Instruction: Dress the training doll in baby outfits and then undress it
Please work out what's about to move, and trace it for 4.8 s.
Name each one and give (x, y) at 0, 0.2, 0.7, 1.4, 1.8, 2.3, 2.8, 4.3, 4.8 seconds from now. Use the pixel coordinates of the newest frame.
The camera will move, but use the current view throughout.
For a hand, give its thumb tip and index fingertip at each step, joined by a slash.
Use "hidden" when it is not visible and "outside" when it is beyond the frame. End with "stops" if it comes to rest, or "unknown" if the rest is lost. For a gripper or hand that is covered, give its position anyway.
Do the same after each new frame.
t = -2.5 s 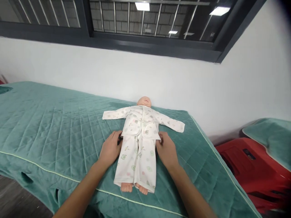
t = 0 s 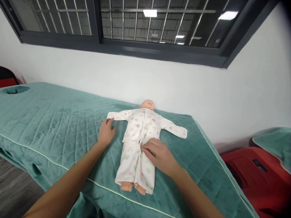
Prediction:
white printed baby pants: (137, 165) (137, 165) (137, 165) (137, 165) (137, 165) (137, 165) (137, 165) (139, 150) (139, 151)
left hand: (115, 126)/(115, 119) (110, 120)/(111, 113) (106, 116)/(107, 111) (106, 119)/(109, 114) (108, 118)/(110, 115) (108, 119)/(110, 115) (115, 134)/(116, 128) (126, 133)/(127, 134) (126, 134)/(127, 136)
right hand: (144, 148)/(142, 150) (162, 128)/(158, 127) (178, 132)/(181, 129) (185, 132)/(187, 131) (174, 136)/(177, 130) (174, 143)/(180, 138) (160, 153)/(166, 144) (151, 140)/(157, 133) (151, 140)/(156, 133)

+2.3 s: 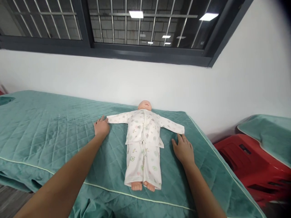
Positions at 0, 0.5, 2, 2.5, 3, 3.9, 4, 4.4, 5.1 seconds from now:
white printed baby pants: (143, 165) (143, 165) (143, 151) (143, 151) (140, 155) stops
left hand: (107, 124)/(108, 119) (116, 137)/(117, 131) (128, 136)/(129, 137) (128, 136)/(129, 138) (126, 141)/(126, 144) (126, 139)/(129, 133) (126, 139)/(130, 134) (126, 140)/(130, 139) (126, 142)/(129, 139)
right hand: (174, 139)/(178, 134) (162, 151)/(166, 141) (153, 140)/(157, 132) (152, 140)/(157, 132) (153, 140)/(157, 133) (148, 141)/(149, 134) (146, 139)/(146, 132) (147, 134)/(144, 131) (145, 137)/(143, 136)

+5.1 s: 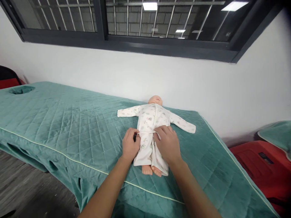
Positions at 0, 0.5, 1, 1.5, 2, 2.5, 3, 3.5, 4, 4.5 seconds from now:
left hand: (136, 136)/(139, 134) (133, 137)/(137, 133) (134, 167)/(138, 161) (133, 165)/(133, 165) (135, 174)/(137, 166) (142, 174)/(146, 167) (151, 169)/(157, 165) (155, 169)/(157, 169) (149, 175)/(153, 173) (144, 170)/(145, 158)
right hand: (156, 133)/(154, 132) (153, 159)/(149, 154) (154, 173)/(148, 161) (152, 165)/(148, 165) (153, 173)/(147, 173) (157, 177)/(147, 173) (165, 174)/(163, 169) (169, 176)/(171, 178) (169, 186)/(164, 184) (170, 188)/(168, 177)

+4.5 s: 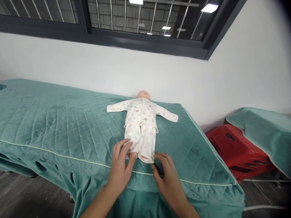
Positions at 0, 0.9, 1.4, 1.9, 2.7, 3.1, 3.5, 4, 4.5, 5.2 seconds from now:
left hand: (133, 154)/(134, 143) (124, 118)/(125, 117) (134, 105)/(137, 108) (134, 104)/(136, 106) (130, 105)/(129, 111) (138, 108)/(138, 111) (140, 121)/(141, 116) (143, 117)/(143, 120) (133, 106)/(132, 110) (127, 124)/(129, 119)
right hand: (155, 166)/(153, 157) (162, 123)/(162, 122) (152, 109)/(149, 110) (153, 106)/(151, 107) (157, 106)/(158, 110) (149, 110)/(149, 113) (146, 120)/(146, 116) (148, 117)/(147, 117) (150, 110)/(151, 118) (157, 115)/(156, 124)

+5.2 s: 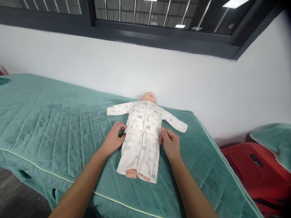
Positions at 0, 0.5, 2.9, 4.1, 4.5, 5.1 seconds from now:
left hand: (124, 134)/(127, 129) (123, 135)/(125, 135) (103, 117)/(102, 113) unknown

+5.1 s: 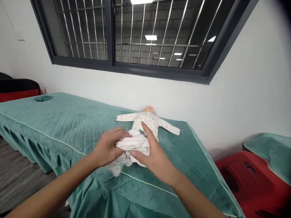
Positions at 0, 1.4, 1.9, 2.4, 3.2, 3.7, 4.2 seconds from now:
white baby garment with teal details: (131, 148) (188, 150) stops
left hand: (124, 143)/(129, 140) (146, 112)/(147, 112) (147, 112)/(149, 112) (147, 113)/(150, 112) (148, 113)/(149, 115) stops
right hand: (135, 153)/(143, 124) (170, 131)/(169, 121) (153, 115)/(154, 113) (150, 115)/(149, 112) (151, 117)/(149, 115) stops

